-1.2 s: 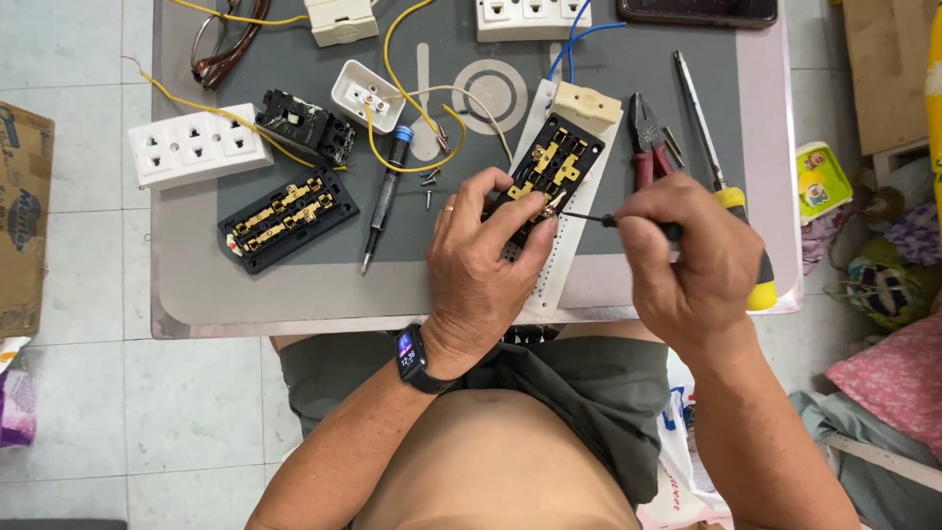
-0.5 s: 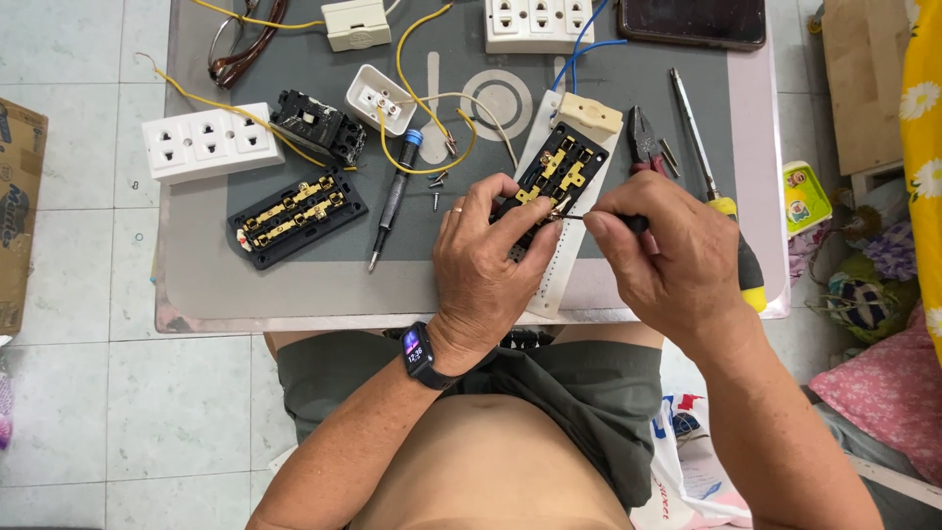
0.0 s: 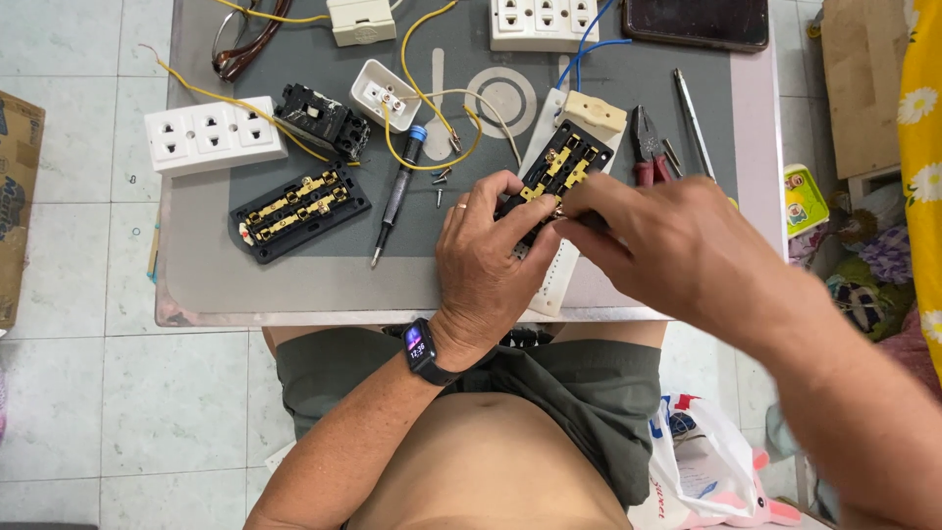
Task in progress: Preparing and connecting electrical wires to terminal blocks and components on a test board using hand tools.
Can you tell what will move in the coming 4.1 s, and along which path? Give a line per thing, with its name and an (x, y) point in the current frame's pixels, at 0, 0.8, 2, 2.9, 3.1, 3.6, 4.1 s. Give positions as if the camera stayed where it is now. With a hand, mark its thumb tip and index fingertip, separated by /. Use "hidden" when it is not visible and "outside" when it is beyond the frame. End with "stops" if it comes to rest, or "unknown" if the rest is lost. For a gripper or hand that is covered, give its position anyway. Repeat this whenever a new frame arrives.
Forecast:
small black screwdriver: (592, 221) hidden hidden hidden hidden (626, 245) (618, 220)
black socket block with brass contacts: (555, 181) (551, 178) (543, 176) (549, 173) (548, 169) (535, 186) (543, 178)
left hand: (546, 228)/(548, 202) (546, 220)/(545, 204) (539, 222)/(539, 205) (543, 218)/(541, 200) (543, 215)/(542, 199) (404, 223)/(407, 203) (558, 225)/(538, 134)
right hand: (572, 226)/(588, 223) (560, 203)/(618, 202) (560, 193)/(607, 211) (581, 188)/(626, 214) (579, 184)/(618, 211) (631, 256)/(628, 245) (618, 263)/(617, 246)

